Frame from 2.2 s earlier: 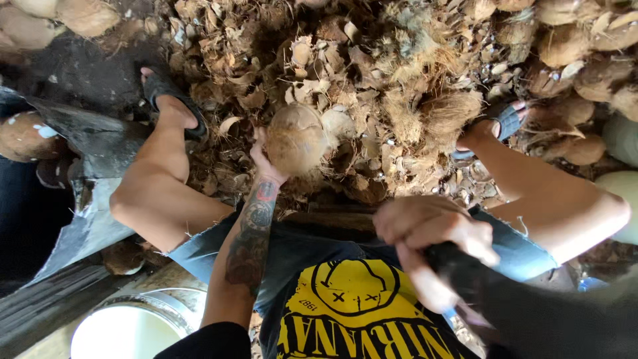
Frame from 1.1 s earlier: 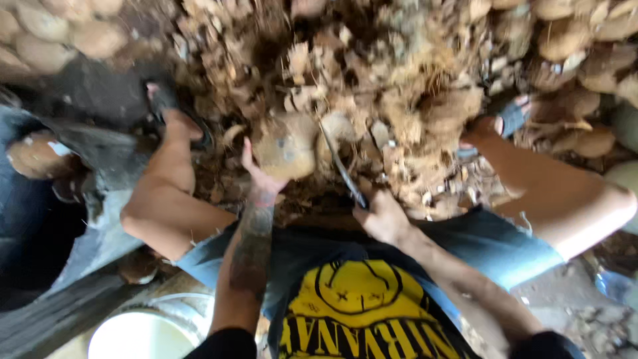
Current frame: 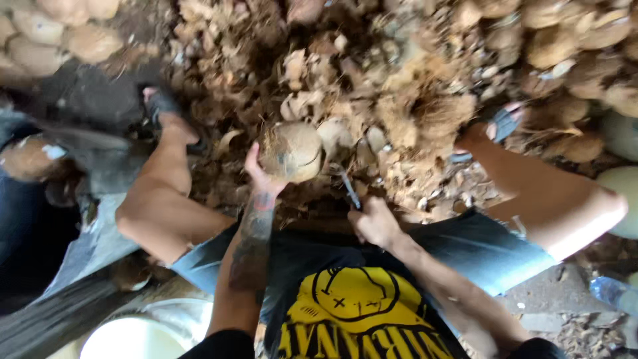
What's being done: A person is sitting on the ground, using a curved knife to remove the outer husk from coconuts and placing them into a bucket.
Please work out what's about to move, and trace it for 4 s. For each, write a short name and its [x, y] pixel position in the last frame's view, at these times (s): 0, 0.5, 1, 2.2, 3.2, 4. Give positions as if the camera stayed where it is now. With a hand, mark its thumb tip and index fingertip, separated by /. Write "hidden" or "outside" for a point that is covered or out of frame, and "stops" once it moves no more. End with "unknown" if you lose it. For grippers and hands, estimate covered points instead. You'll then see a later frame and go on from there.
brown coconut: [291, 152] [276, 151] [282, 145] [292, 142] [284, 147] [291, 151]
curved knife: [347, 184] [497, 229] [408, 147] [350, 198] [463, 231] [335, 176]
left hand: [253, 142]/[271, 134] [242, 145]/[262, 128] [240, 138]/[265, 127] [263, 132]/[286, 127] [252, 140]/[270, 134] [265, 142]/[274, 139]
right hand: [347, 220]/[356, 239] [370, 237]/[372, 244] [354, 214]/[356, 216] [349, 254]/[351, 261] [353, 225]/[365, 248] [345, 221]/[355, 238]

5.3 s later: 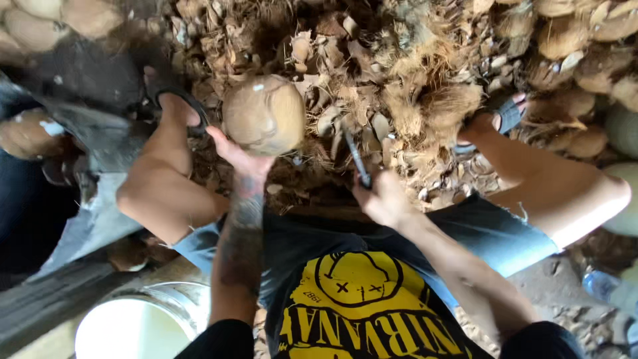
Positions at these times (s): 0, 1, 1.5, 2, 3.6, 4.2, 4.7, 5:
brown coconut: [263, 116] [291, 132] [291, 130] [295, 136] [287, 126] [294, 139] [291, 128] [280, 134]
curved knife: [355, 155] [328, 152] [377, 172] [445, 202] [331, 148] [342, 162] [374, 168] [340, 165]
left hand: [219, 118]/[240, 105] [271, 126]/[269, 117] [257, 127]/[276, 120] [267, 123]/[288, 123] [258, 123]/[280, 121] [268, 122]/[289, 135] [263, 119]/[275, 119] [249, 131]/[272, 121]
right hand: [358, 188]/[356, 199] [340, 198]/[342, 194] [342, 198]/[344, 200] [356, 208]/[357, 207] [352, 197]/[350, 188] [356, 204]/[358, 202] [344, 207]/[346, 206] [354, 207]/[354, 206]

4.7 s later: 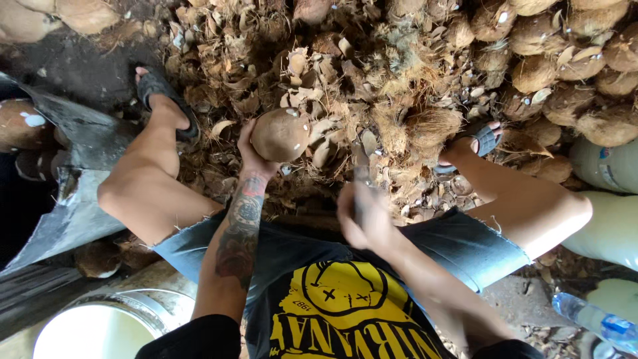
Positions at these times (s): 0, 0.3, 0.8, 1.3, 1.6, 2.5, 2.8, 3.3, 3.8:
brown coconut: [280, 136] [269, 141] [276, 149] [268, 135] [274, 131] [275, 137] [274, 134] [273, 141] [274, 144]
curved knife: [361, 177] [329, 173] [339, 179] [308, 158] [320, 185] [305, 164] [345, 180] [322, 165] [324, 171]
left hand: [253, 125]/[264, 126] [238, 136]/[261, 127] [241, 129]/[266, 130] [238, 129]/[255, 122] [240, 123]/[259, 115] [248, 115]/[261, 129] [238, 128]/[259, 126] [248, 126]/[259, 120] [238, 126]/[255, 121]
right hand: [331, 215]/[333, 213] [340, 215]/[341, 214] [337, 212]/[342, 203] [329, 210]/[328, 203] [324, 226]/[323, 230] [325, 208]/[331, 192] [334, 208]/[331, 205] [330, 225]/[334, 236] [338, 212]/[341, 214]

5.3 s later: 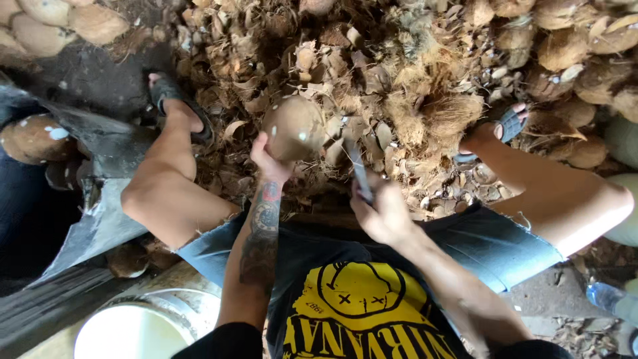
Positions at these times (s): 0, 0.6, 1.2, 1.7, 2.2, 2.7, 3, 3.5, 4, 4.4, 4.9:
brown coconut: [293, 129] [288, 134] [294, 133] [286, 137] [303, 150] [293, 138] [286, 131] [292, 132] [287, 128] [290, 137] [297, 140]
curved knife: [358, 165] [365, 161] [360, 166] [360, 140] [367, 178] [339, 160] [329, 156] [340, 154] [443, 185] [358, 165] [342, 162]
left hand: [262, 131]/[276, 119] [246, 130]/[269, 117] [260, 130]/[278, 126] [251, 129]/[277, 119] [274, 132]/[280, 134] [255, 131]/[273, 123] [251, 127]/[272, 115] [261, 131]/[277, 120] [246, 127]/[277, 115] [244, 127]/[267, 114] [274, 131]/[282, 127]
right hand: [354, 205]/[352, 203] [351, 202]/[351, 203] [357, 203]/[356, 204] [367, 186]/[371, 196] [358, 204]/[368, 219] [346, 213]/[349, 212] [346, 216]/[351, 216] [354, 202]/[358, 191] [367, 238]/[370, 244] [353, 190]/[360, 199] [352, 209]/[353, 206]

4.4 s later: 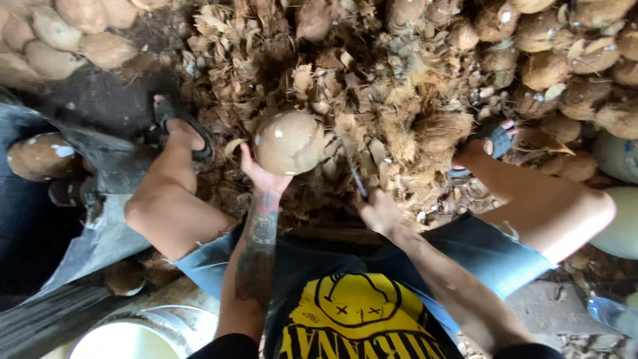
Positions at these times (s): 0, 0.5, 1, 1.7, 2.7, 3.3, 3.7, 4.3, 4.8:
brown coconut: [288, 143] [295, 146] [301, 140] [297, 138] [297, 149] [294, 149] [296, 151] [287, 142] [289, 149]
curved knife: [354, 170] [338, 167] [436, 243] [355, 190] [326, 180] [330, 173] [344, 159] [325, 164] [386, 212]
left hand: [243, 132]/[265, 120] [273, 136]/[281, 133] [264, 138]/[280, 140] [260, 136]/[273, 149] [264, 133]/[278, 127] [269, 130]/[290, 126] [266, 135]/[286, 133] [255, 135]/[278, 129] [259, 139]/[279, 134]
right hand: [349, 194]/[356, 204] [349, 214]/[349, 210] [349, 223]/[346, 228] [352, 213]/[350, 209] [353, 235]/[356, 231] [354, 224]/[355, 219] [357, 201]/[361, 200] [344, 218]/[344, 202] [348, 216]/[342, 193]

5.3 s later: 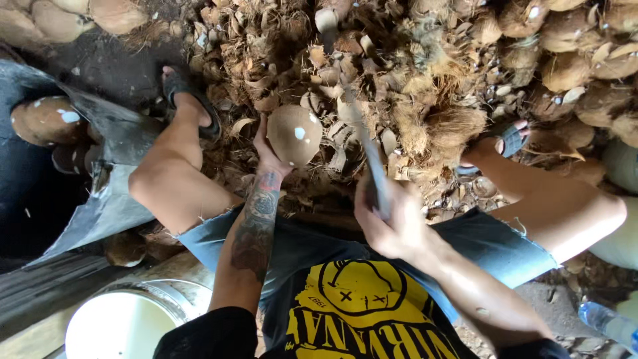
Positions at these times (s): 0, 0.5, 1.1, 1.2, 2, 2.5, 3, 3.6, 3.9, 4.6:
brown coconut: [294, 136] [285, 130] [284, 131] [283, 126] [281, 131] [284, 132] [286, 133] [298, 141] stops
curved knife: [371, 155] [351, 149] [337, 152] [329, 160] [322, 159] [343, 164] [345, 152] [341, 159] [328, 166] [353, 167]
left hand: [263, 119]/[287, 115] [259, 117]/[286, 106] [252, 127]/[281, 119] [248, 135]/[278, 126] [253, 133]/[278, 126] [253, 130]/[281, 120] [256, 130]/[285, 123] [279, 120]/[291, 122] [281, 120]/[290, 123] [271, 130]/[293, 129]
right hand: [357, 202]/[356, 210] [361, 197]/[362, 194] [348, 197]/[350, 187] [346, 204]/[348, 188] [345, 200]/[346, 186] [349, 194]/[352, 193] [358, 195]/[362, 175] [360, 202]/[363, 189] [362, 205]/[362, 194] [366, 213]/[363, 202]

